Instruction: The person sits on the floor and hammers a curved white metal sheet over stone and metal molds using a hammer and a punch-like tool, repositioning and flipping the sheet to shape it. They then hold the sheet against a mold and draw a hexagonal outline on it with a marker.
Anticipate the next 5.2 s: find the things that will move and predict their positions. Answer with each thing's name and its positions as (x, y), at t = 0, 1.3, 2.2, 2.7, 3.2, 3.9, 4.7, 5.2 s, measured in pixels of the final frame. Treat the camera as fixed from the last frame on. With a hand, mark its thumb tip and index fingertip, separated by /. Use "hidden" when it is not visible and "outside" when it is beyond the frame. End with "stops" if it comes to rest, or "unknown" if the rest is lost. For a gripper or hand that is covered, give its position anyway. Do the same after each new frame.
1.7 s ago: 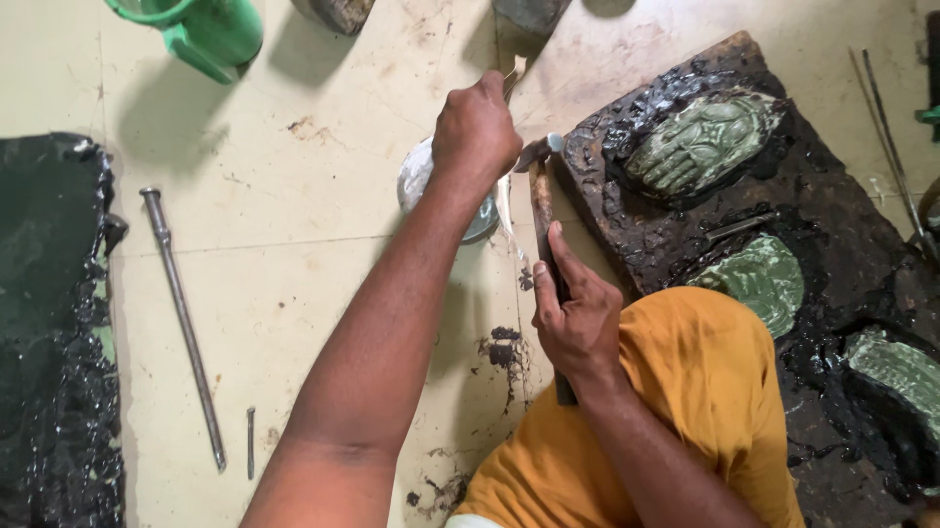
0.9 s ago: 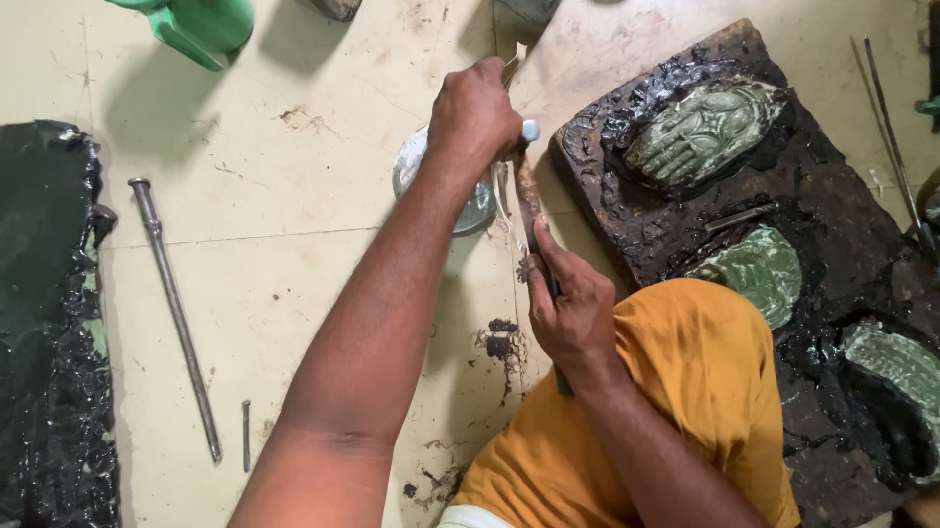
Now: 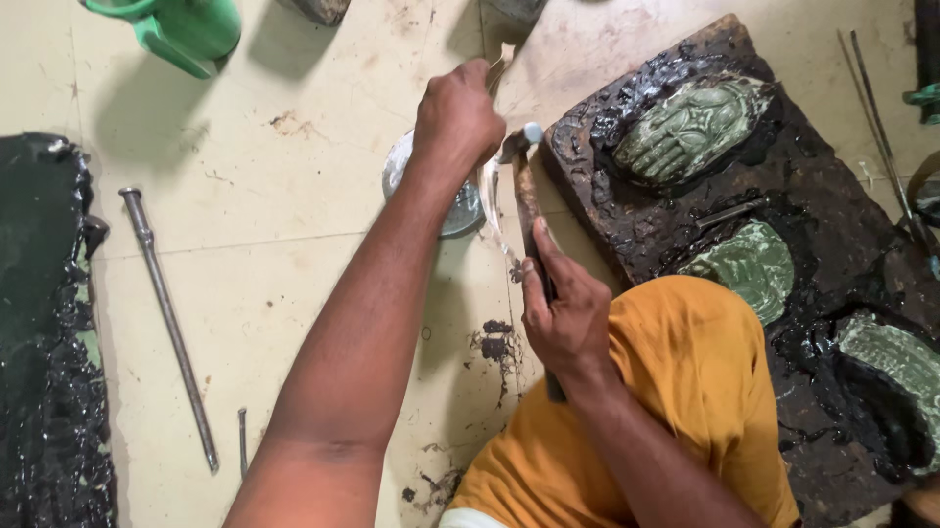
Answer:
left hand: (477, 115)/(482, 84) (471, 117)/(467, 70) (466, 116)/(465, 70) (472, 115)/(469, 72) stops

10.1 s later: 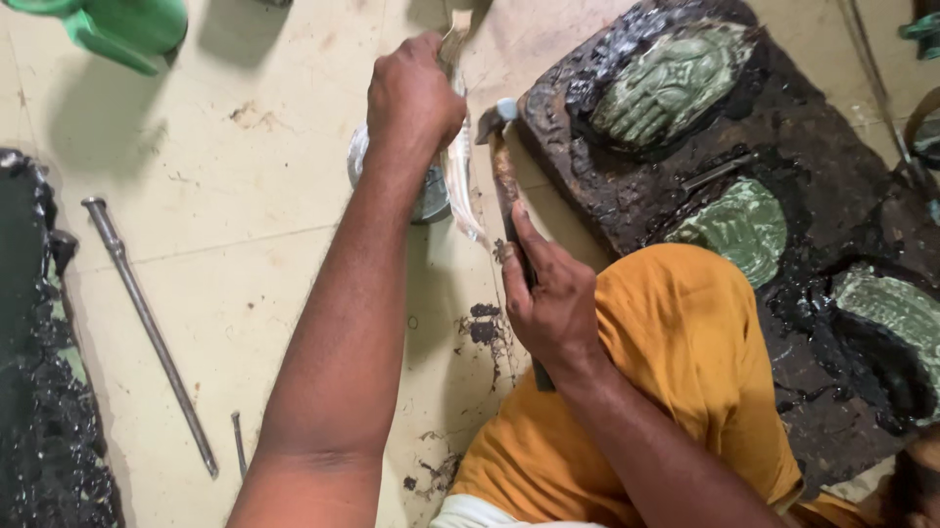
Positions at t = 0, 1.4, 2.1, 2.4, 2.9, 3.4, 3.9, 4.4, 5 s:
small wooden-handled hammer: (513, 217) outside stops
curved white embossed metal sheet: (458, 144) outside (869, 522) outside outside (872, 526) (868, 522) outside outside
left hand: (441, 97)/(433, 50) outside outside outside outside outside outside outside outside
right hand: (513, 249)/(520, 197) outside outside outside outside outside outside outside outside

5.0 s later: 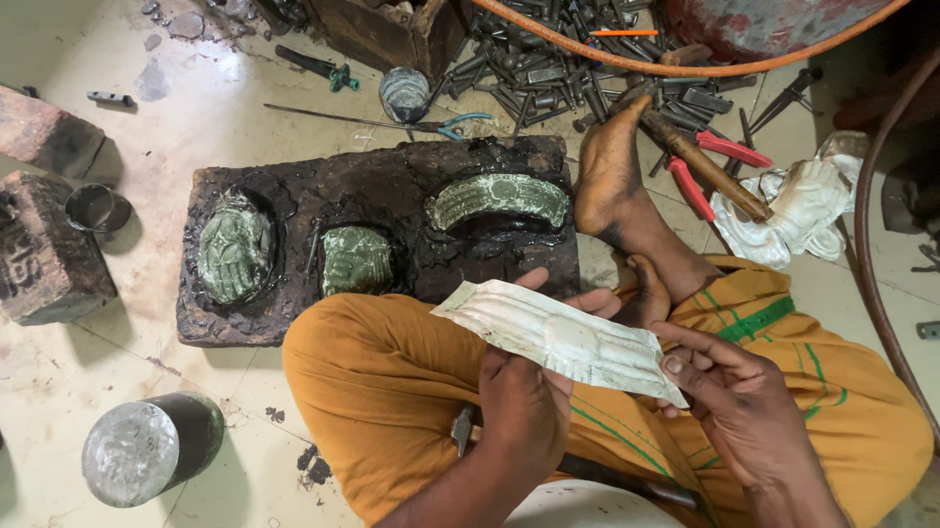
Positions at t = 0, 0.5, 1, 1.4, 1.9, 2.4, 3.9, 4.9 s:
curved white embossed metal sheet: (566, 340) (559, 332) (607, 332) (597, 336) (598, 365) (609, 418) (484, 240) (488, 213)
left hand: (542, 316)/(543, 275) (549, 320)/(551, 276) (579, 346)/(595, 312) (574, 340)/(589, 319) (570, 388)/(580, 364) (496, 453)/(483, 379) (439, 265)/(437, 224) (466, 232)/(442, 184)
right hand: (675, 364)/(658, 334) (651, 406)/(661, 324) (662, 408)/(700, 325) (652, 419)/(690, 328) (716, 350)/(706, 324) (715, 354)/(703, 333) (618, 262)/(619, 253) (585, 213)/(594, 196)

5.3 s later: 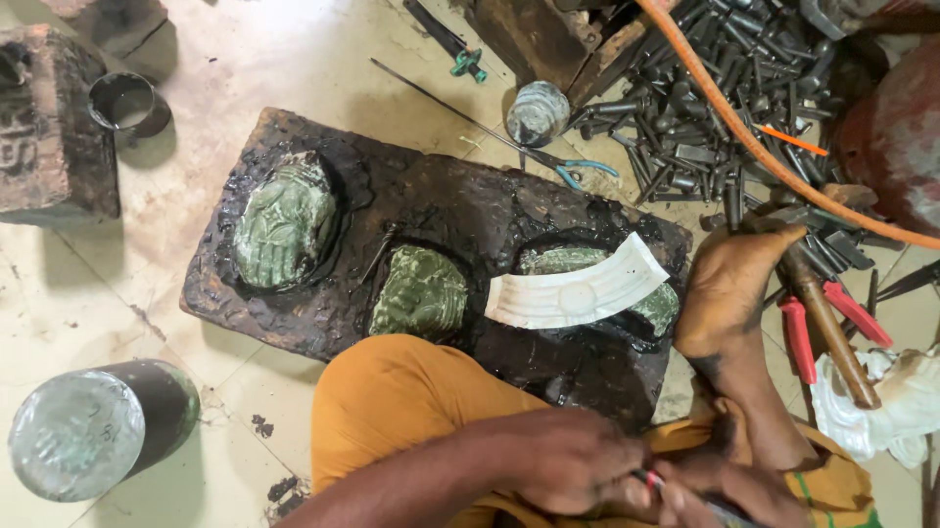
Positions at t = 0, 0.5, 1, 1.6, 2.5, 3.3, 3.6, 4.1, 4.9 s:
black and red permanent marker: (696, 500) (876, 442) (663, 322) (637, 322) (624, 330) (628, 322) (662, 305) (652, 289) (649, 279)
blue marker cap: (603, 287) (530, 257) hidden hidden hidden hidden hidden hidden hidden
left hand: (634, 495)/(623, 478) (546, 294)/(525, 244) (514, 293)/(527, 272) (523, 287)/(530, 271) (524, 292)/(533, 269) (520, 296)/(533, 271) (529, 283)/(534, 269) stops
right hand: (682, 381)/(687, 365) (852, 410)/(836, 366) (639, 309)/(640, 295) (617, 311)/(619, 296) (602, 320)/(602, 305) (606, 314)/(610, 296) (638, 297)/(640, 279) (624, 289)/(621, 270) (626, 290)/(620, 270)

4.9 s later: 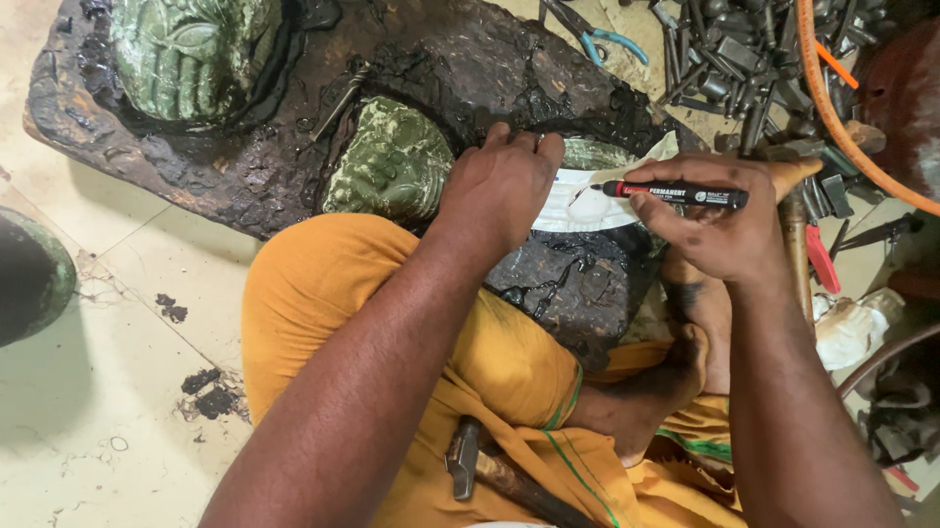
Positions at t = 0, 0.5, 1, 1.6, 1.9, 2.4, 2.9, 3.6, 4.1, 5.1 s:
black and red permanent marker: (670, 192) (690, 203) (668, 258) (655, 263) (656, 264) (644, 267) (663, 262) (627, 254) (629, 258) (657, 264)
left hand: (522, 181)/(533, 164) (516, 186)/(532, 166) (506, 193)/(530, 164) (498, 200)/(526, 165) (498, 196)/(525, 164) (499, 196)/(527, 162) (497, 199)/(526, 164) (509, 200)/(534, 161) stops
right hand: (640, 201)/(639, 177) (654, 213)/(650, 190) (649, 241)/(653, 227) (632, 248)/(637, 236) (634, 247)/(636, 236) (622, 252)/(627, 241) (636, 243)/(640, 228) (607, 248)/(600, 226) (606, 247)/(597, 225) (626, 251)/(622, 231)

